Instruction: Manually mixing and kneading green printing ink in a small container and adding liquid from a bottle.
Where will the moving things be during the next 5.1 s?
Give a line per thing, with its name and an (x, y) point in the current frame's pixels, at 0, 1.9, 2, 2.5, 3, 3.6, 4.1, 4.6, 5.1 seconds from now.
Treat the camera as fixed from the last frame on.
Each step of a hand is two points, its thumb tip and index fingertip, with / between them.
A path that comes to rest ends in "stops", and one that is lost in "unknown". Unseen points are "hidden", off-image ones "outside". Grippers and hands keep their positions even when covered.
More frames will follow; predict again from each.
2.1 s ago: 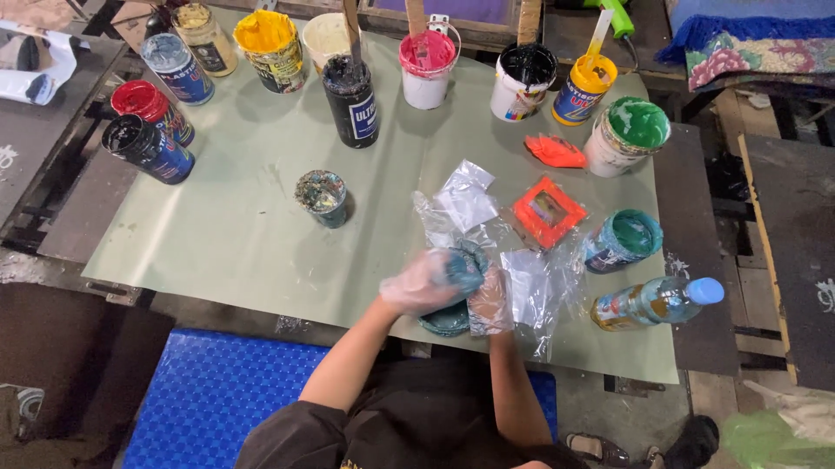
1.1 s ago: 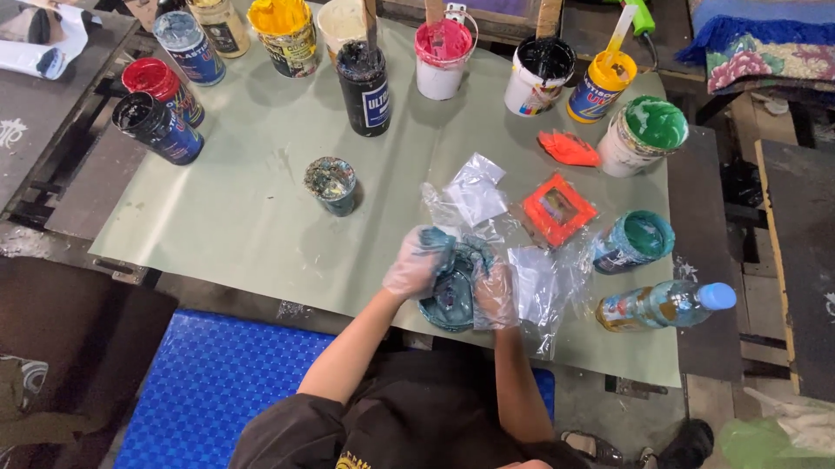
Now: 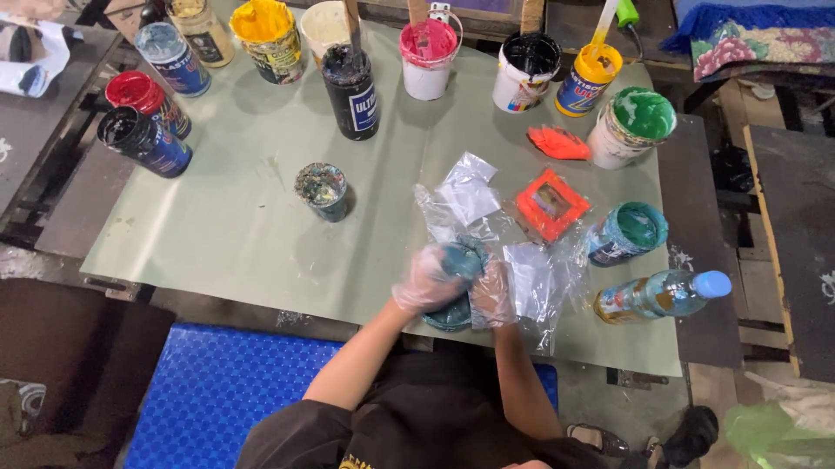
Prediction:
small tub of teal-green ink: (449, 302) (446, 299) (447, 300) (446, 304) (446, 296) (451, 297) (449, 295) (438, 285) (447, 291)
ink-covered stirring stick: (458, 264) (453, 264) (471, 269) (454, 276) (432, 247) (428, 248) (422, 249) (453, 269) (439, 275)
left hand: (475, 273)/(466, 269) (462, 277)/(458, 263) (486, 285)/(476, 267) (463, 296)/(468, 277) (452, 255)/(447, 253) (451, 245)/(441, 245) (436, 244)/(433, 251) (464, 262)/(455, 273) (457, 274)/(447, 272)
right hand: (467, 258)/(480, 252) (468, 264)/(485, 266) (468, 262)/(485, 263) (470, 262)/(477, 258) (465, 258)/(469, 257) (465, 256)/(475, 265) (466, 260)/(472, 262) (472, 267)/(469, 269) (463, 261)/(473, 260)

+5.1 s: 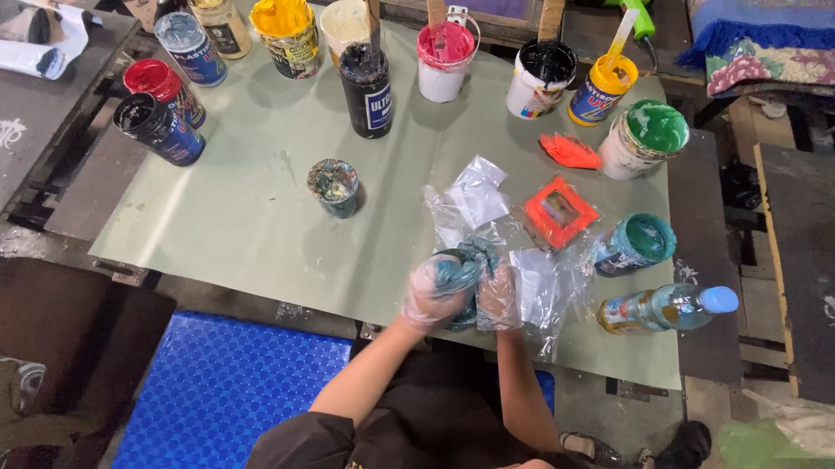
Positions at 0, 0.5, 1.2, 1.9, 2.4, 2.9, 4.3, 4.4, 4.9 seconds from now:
small tub of teal-green ink: (455, 292) (449, 284) (454, 301) (451, 298) (452, 310) (454, 302) (460, 305) (451, 291) (450, 309)
ink-covered stirring stick: (453, 275) (486, 327) (473, 284) (439, 253) (496, 264) (431, 252) (472, 276) (478, 306) (459, 282)
left hand: (471, 275)/(461, 272) (515, 330)/(514, 325) (480, 304)/(476, 284) (452, 255)/(452, 254) (513, 271)/(506, 275) (455, 251)/(445, 249) (487, 295)/(479, 287) (485, 315)/(478, 301) (467, 304)/(467, 283)
right hand: (472, 262)/(483, 262) (488, 294)/(481, 286) (468, 260)/(476, 262) (476, 264)/(482, 265) (472, 265)/(478, 266) (463, 261)/(466, 255) (459, 264)/(472, 245) (460, 265)/(474, 245) (483, 260)/(487, 246)

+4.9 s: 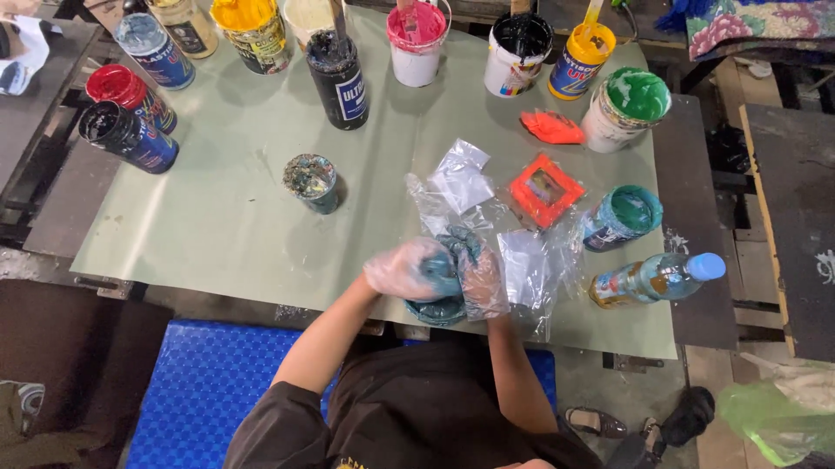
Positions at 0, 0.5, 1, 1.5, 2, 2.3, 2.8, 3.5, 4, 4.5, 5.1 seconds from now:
small tub of teal-green ink: (437, 298) (435, 291) (433, 290) (438, 293) (437, 291) (428, 275) (435, 294) stops
ink-covered stirring stick: (440, 271) (470, 249) (464, 239) (447, 246) (417, 250) (465, 273) (451, 243) (461, 249) (436, 255) (451, 239) (404, 244)
left hand: (448, 293)/(448, 271) (476, 273)/(484, 251) (475, 262)/(474, 245) (464, 255)/(454, 247) (443, 248)/(427, 251) (477, 293)/(467, 275) (465, 256)/(457, 250) (475, 264)/(469, 250) (448, 278)/(438, 262) (472, 247)/(465, 246) (437, 242)/(418, 247)
right hand: (466, 246)/(470, 232) (458, 253)/(466, 241) (455, 256)/(465, 241) (483, 272)/(496, 258) (452, 250)/(464, 238) (452, 247)/(464, 237) (444, 244)/(447, 236) (488, 274)/(491, 264) (453, 254)/(458, 244) (454, 257)/(458, 248) (452, 245)/(461, 234)

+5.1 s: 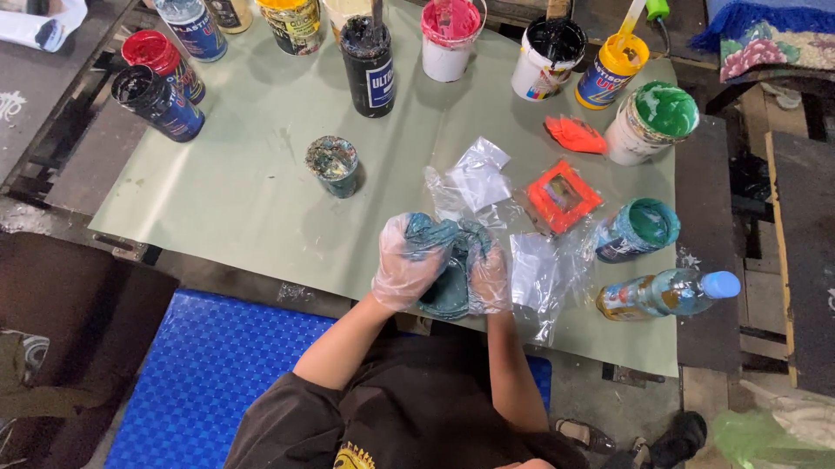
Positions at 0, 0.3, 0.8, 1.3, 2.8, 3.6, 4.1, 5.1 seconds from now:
ink-covered stirring stick: (427, 236) (460, 243) (457, 237) (454, 234) (472, 263) (456, 270) (475, 264) (454, 241)
left hand: (459, 237)/(440, 240) (481, 246)/(465, 242) (475, 238)/(464, 233) (476, 241)/(466, 238) (483, 286)/(479, 272) (456, 295)/(471, 268) (487, 296)/(479, 271) (468, 240)/(460, 243)
right hand: (469, 243)/(479, 233) (471, 245)/(478, 244) (472, 249)/(480, 246) (470, 241)/(480, 239) (471, 255)/(473, 250) (479, 245)/(467, 234) (465, 248)/(477, 233) (468, 242)/(477, 231)

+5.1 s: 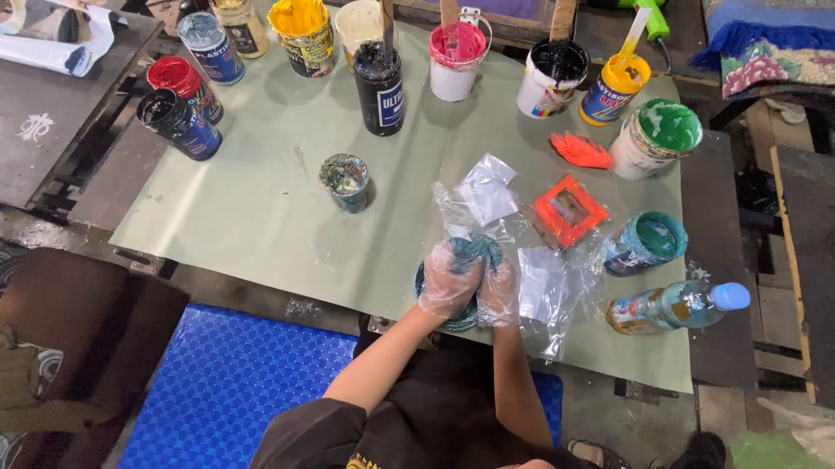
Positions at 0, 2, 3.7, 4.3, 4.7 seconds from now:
ink-covered stirring stick: (465, 254) (464, 251) (465, 239) (456, 251) (490, 275)
left hand: (479, 253)/(470, 256) (480, 271)/(470, 249) (488, 257)/(471, 239) (485, 258)/(468, 248) (503, 281)/(495, 272)
right hand: (477, 256)/(485, 246) (494, 229)/(481, 236) (506, 310)/(507, 295) (465, 265)/(476, 245) (464, 266)/(478, 242)

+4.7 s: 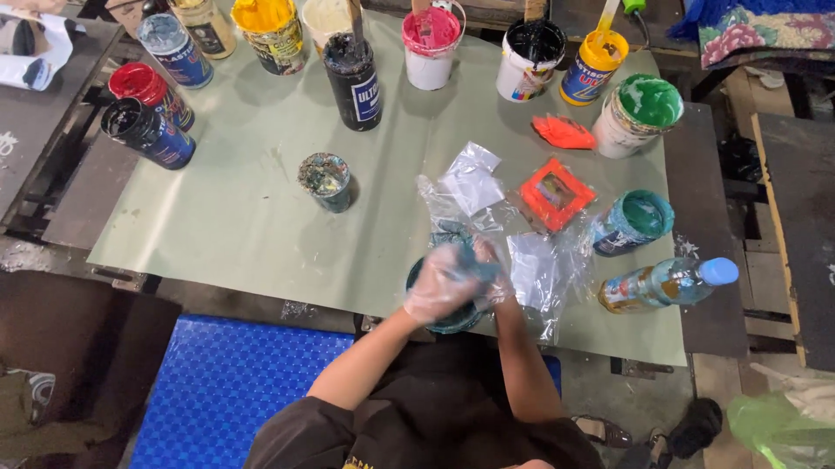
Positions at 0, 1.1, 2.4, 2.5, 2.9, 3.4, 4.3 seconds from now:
ink-covered stirring stick: (472, 267) (446, 272) (450, 228) (450, 224) (456, 240) (464, 245) (462, 272)
left hand: (485, 273)/(476, 264) (473, 261)/(466, 263) (469, 223)/(457, 224) (465, 222)/(453, 222) (468, 247)/(455, 238) (478, 265)/(473, 237) (476, 284)/(463, 270)
right hand: (446, 259)/(459, 234) (476, 242)/(452, 243) (447, 238)/(449, 233) (448, 238)/(450, 233) (453, 239)/(452, 236) (461, 238)/(456, 235) (474, 237)/(464, 237)

